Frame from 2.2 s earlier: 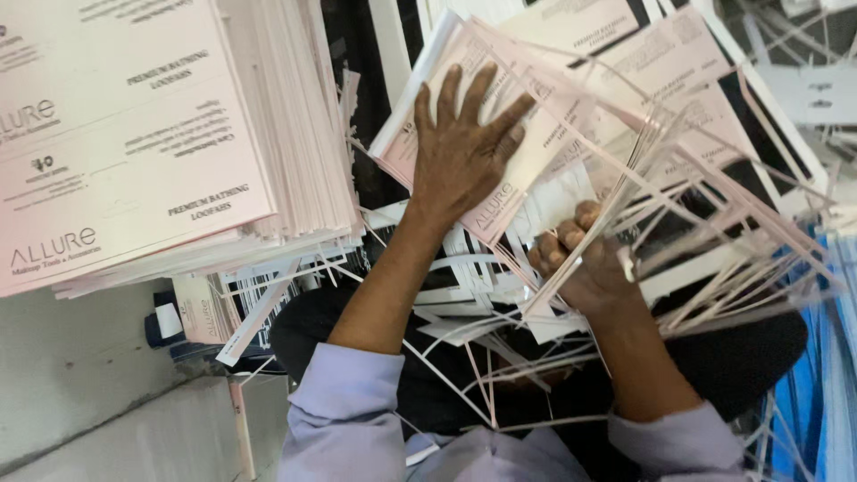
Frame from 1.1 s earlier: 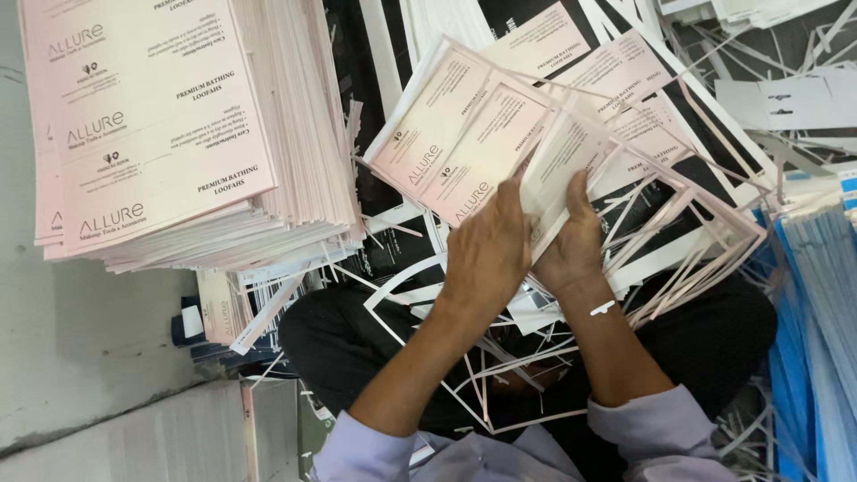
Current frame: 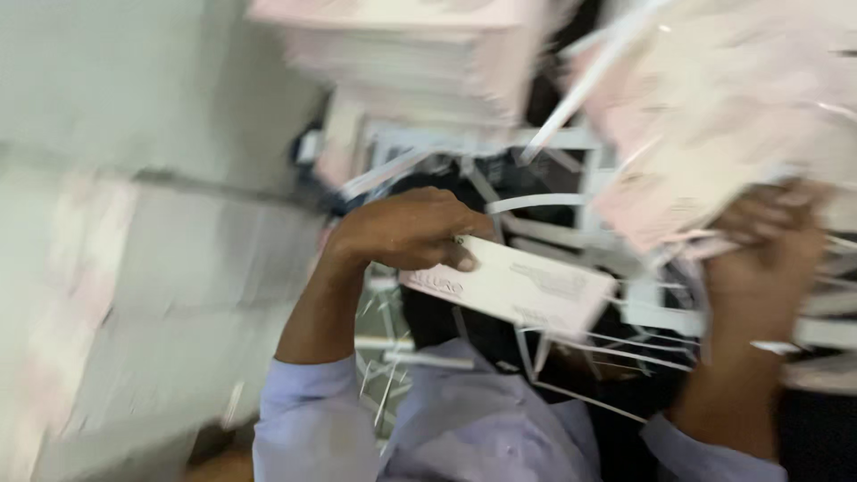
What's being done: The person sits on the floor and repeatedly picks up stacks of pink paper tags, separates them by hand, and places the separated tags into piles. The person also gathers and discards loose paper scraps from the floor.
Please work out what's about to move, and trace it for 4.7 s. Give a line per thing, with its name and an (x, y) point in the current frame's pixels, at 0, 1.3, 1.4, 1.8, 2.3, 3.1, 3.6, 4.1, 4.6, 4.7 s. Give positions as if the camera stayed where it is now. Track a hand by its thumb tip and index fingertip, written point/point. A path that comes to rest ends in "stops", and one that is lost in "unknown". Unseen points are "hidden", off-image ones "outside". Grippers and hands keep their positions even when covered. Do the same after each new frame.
die-cut pink sheet bundle with trim strips: (716, 120) (709, 121) (683, 104) (689, 109) (712, 109) (720, 108) (740, 94) (738, 108) (737, 123) (747, 129)
small stack of pink tags: (509, 285) (357, 132) (358, 129) (352, 117) (354, 117) (339, 146) stops
left hand: (466, 268)/(482, 246) (379, 166)/(358, 139) (383, 164)/(359, 144) (399, 164)/(346, 128) (356, 172)/(335, 132) (688, 103)/(693, 39) (715, 48)/outside (696, 69)/(684, 14) (704, 97)/(700, 54) (699, 112)/(700, 68)
right hand: (807, 191)/(789, 208) (744, 261)/(763, 240) (728, 215)/(743, 195) (749, 191)/(767, 172) (760, 200)/(802, 175) (713, 200)/(758, 176) (727, 174)/(772, 153) (726, 152)/(750, 146) (736, 167)/(778, 140) (732, 170)/(772, 141)

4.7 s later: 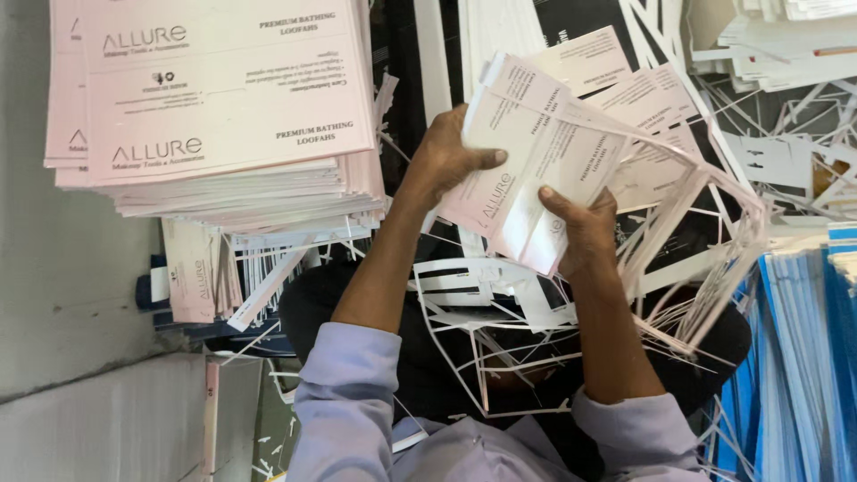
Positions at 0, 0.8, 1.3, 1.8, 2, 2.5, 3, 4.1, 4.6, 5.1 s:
die-cut pink sheet bundle with trim strips: (538, 161) (542, 240) (525, 201) (525, 203) (542, 201) (534, 212) (572, 228) (532, 247) (554, 244) (553, 252)
left hand: (505, 156)/(492, 124) (487, 284)/(515, 228) (487, 206)/(474, 154) (483, 197)/(468, 173) (489, 203)/(471, 176) (496, 206)/(479, 184) (513, 261)/(514, 251) (491, 266)/(482, 217) (518, 261)/(510, 217) (525, 264)/(522, 235)
right hand: (542, 192)/(556, 164) (541, 208)/(554, 185) (546, 216)/(546, 199) (565, 207)/(582, 194) (570, 201)/(586, 196) (574, 204)/(599, 187) (606, 188)/(647, 174) (632, 238)/(627, 195) (576, 200)/(577, 185) (584, 208)/(568, 204)

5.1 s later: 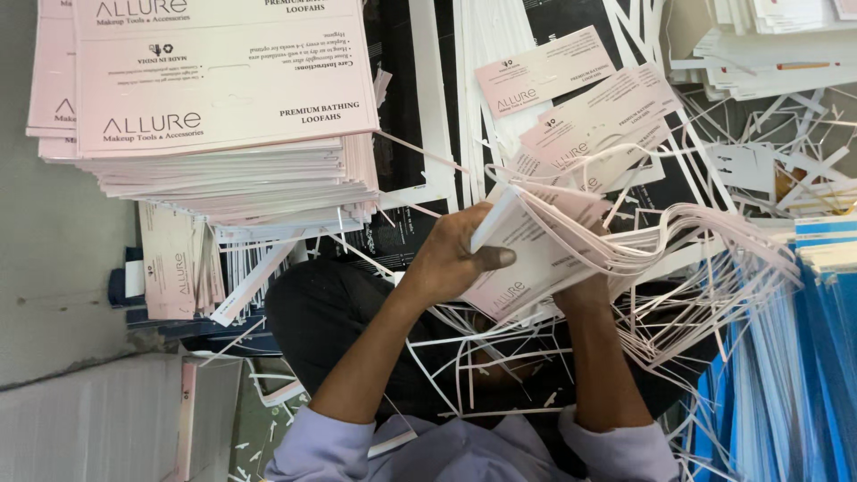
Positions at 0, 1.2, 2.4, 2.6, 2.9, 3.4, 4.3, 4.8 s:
die-cut pink sheet bundle with trim strips: (542, 248) (561, 259) (539, 252) (540, 242) (533, 234) (538, 247) (534, 268) (550, 315)
small stack of pink tags: hidden hidden hidden hidden hidden (512, 210) (507, 208) (548, 114)
left hand: (517, 259)/(513, 231) (486, 253)/(490, 251) (471, 261)/(486, 245) (479, 260)/(485, 240) (484, 262)/(484, 237) (486, 263)/(482, 243) (477, 267)/(490, 255) (472, 321)/(491, 301)
right hand: (572, 206)/(557, 202) (643, 252)/(636, 192) (589, 242)/(550, 194) (590, 242)/(538, 200) (583, 233)/(534, 203) (550, 220)/(556, 227) (567, 181)/(556, 193) (619, 70)/(606, 83)

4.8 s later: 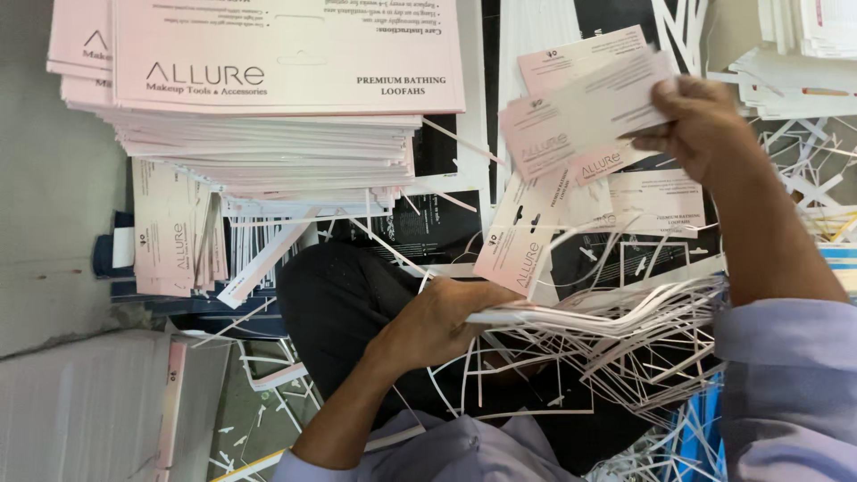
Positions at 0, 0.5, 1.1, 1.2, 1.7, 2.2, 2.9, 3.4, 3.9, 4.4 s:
die-cut pink sheet bundle with trim strips: (583, 321) (548, 256) (520, 255) (513, 255) (490, 259) (527, 241) (561, 292) (551, 306) (574, 365) (591, 355)
small stack of pink tags: (587, 114) (574, 133) (574, 133) (574, 133) (574, 133) (574, 133) (574, 133) hidden hidden hidden
small stack of pink tags: hidden hidden hidden hidden hidden hidden (743, 111) (587, 114) (590, 124) (590, 124)
loose pink Allure tag: (643, 202) (643, 202) (643, 202) (643, 202) (643, 202) (643, 202) (643, 202) (643, 202) (648, 205) (645, 256)
left hand: (497, 320)/(522, 303) (507, 267)/(512, 227) (501, 258)/(497, 235) (491, 258)/(483, 238) (455, 215)/(454, 165) (488, 229)/(488, 178) (431, 281)/(428, 257) (461, 336)/(463, 310) (469, 406)/(465, 360) (501, 358)/(497, 335)
right hand: (660, 77)/(641, 88) (602, 244)/(594, 248) (585, 231)/(597, 248) (583, 226)/(600, 249) (540, 289)/(542, 274) (554, 222)/(573, 153) (756, 129)/(761, 117) (621, 105)/(625, 97) (606, 221)/(607, 200) (660, 334)/(618, 321)

